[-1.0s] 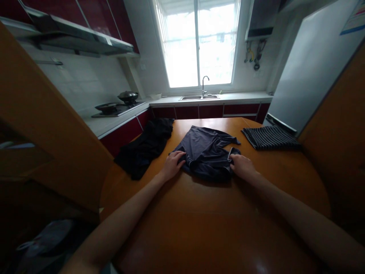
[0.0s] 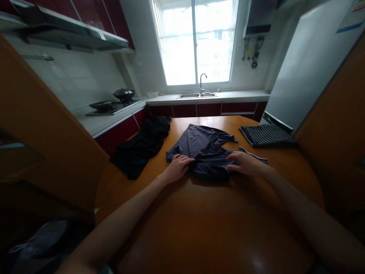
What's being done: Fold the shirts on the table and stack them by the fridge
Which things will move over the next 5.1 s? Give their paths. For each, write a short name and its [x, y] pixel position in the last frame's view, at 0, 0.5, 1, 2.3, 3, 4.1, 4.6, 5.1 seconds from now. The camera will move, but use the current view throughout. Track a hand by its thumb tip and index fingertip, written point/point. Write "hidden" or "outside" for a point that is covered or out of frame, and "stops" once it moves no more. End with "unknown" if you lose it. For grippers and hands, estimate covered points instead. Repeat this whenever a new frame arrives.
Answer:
dark grey polo shirt: [206, 151] [205, 155] [207, 162] [203, 162] [204, 164] [202, 187] [203, 187] [205, 180]
left hand: [187, 165]/[196, 161] [182, 177]/[188, 176] [183, 161]/[182, 158] [157, 157]/[152, 150] [183, 201]/[190, 196] [183, 133]/[181, 130] [184, 132]/[182, 132] [176, 124]/[175, 123]
right hand: [228, 167]/[227, 161] [228, 179]/[218, 180] [222, 197]/[221, 203] [213, 188]/[210, 190] [226, 204]/[227, 203] [234, 141]/[236, 139] [235, 135]/[236, 133] unknown

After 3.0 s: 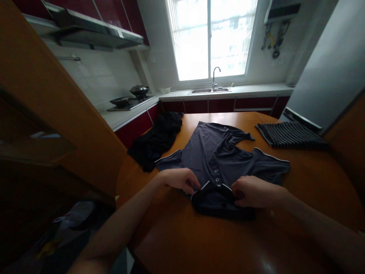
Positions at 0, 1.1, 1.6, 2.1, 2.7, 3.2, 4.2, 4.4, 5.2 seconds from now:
dark grey polo shirt: [217, 161] [213, 181] [214, 181] [215, 174] [217, 169] [216, 170] [216, 159] [217, 159] [218, 156]
left hand: [195, 197]/[202, 192] [195, 128]/[193, 126] [196, 128]/[193, 128] [188, 120]/[187, 119] [204, 124]/[205, 119] [203, 124]/[200, 122] [213, 146]/[215, 140] [206, 149]/[206, 142] [200, 169]/[203, 158]
right hand: [240, 204]/[241, 204] [250, 138]/[251, 137] [250, 132]/[252, 130] unknown

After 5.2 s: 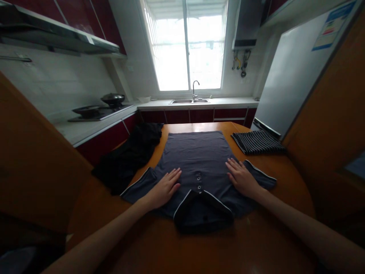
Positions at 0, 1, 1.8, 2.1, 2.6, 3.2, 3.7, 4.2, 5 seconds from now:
dark grey polo shirt: [198, 169] [198, 174] [199, 175] [199, 173] [199, 176] [199, 174] [198, 171] [198, 170] [200, 181]
left hand: [180, 186]/[183, 173] [179, 244]/[188, 230] [177, 227]/[189, 222] [199, 202]/[204, 187] [178, 253]/[185, 230] [175, 228]/[180, 231] [180, 210]/[175, 211] [177, 197]/[180, 196] [167, 250]/[182, 244]
right hand: [229, 174]/[225, 164] [230, 208]/[217, 196] [219, 208]/[208, 196] [208, 197]/[199, 182] [211, 193]/[202, 190] [231, 245]/[226, 232] [228, 201]/[232, 204] [222, 187]/[221, 186] [239, 234]/[232, 238]

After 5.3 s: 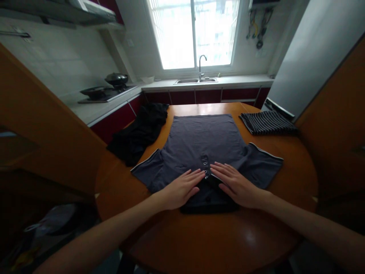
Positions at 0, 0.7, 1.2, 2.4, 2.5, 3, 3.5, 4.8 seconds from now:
left hand: [198, 187]/[207, 173] [196, 208]/[205, 182] [227, 206]/[236, 183] [239, 214]/[253, 200] [239, 214]/[254, 202] [238, 215]/[258, 209] [238, 218]/[257, 212] [144, 167]/[142, 163]
right hand: [221, 183]/[210, 170] [217, 196]/[207, 175] [266, 150]/[271, 147] [263, 166]/[262, 164] [262, 186]/[259, 182] [268, 189]/[267, 193] [237, 155]/[244, 145] [212, 168]/[208, 157]

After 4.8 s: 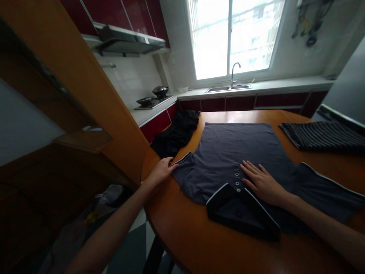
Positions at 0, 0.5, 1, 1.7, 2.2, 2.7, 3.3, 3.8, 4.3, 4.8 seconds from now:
left hand: [178, 165]/[176, 162] [173, 166]/[172, 162] [184, 189]/[186, 192] [201, 200]/[202, 203] [208, 173]/[215, 170] [218, 188]/[227, 174] [215, 196]/[226, 181] [222, 178]/[222, 163] [225, 146]/[222, 139] [234, 133]/[231, 128]
right hand: [243, 180]/[239, 166] [244, 180]/[239, 166] [226, 228]/[210, 203] [229, 226]/[209, 202] [227, 195]/[216, 180] [254, 165]/[247, 155] [268, 206]/[257, 179] [246, 179]/[243, 165] [241, 150]/[241, 142] [243, 134]/[243, 129]

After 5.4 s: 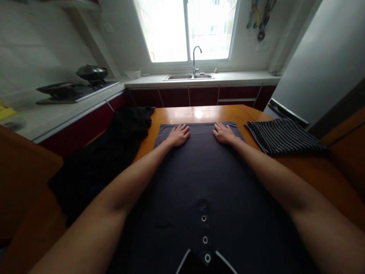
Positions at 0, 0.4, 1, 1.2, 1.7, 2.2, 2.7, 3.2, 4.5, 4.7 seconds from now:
left hand: [191, 134]/[189, 128] [200, 136]/[198, 129] [195, 160]/[195, 146] [181, 159]/[177, 147] [202, 201]/[207, 180] [160, 265]/[175, 229] [167, 228]/[178, 202] [182, 226]/[185, 199] [107, 228]/[104, 219] [105, 236]/[94, 236]
right hand: [212, 132]/[215, 126] [205, 133]/[205, 126] [202, 153]/[199, 141] [217, 156]/[217, 145] [209, 193]/[203, 174] [250, 238]/[236, 211] [220, 240]/[196, 218] outside/[177, 246] unknown

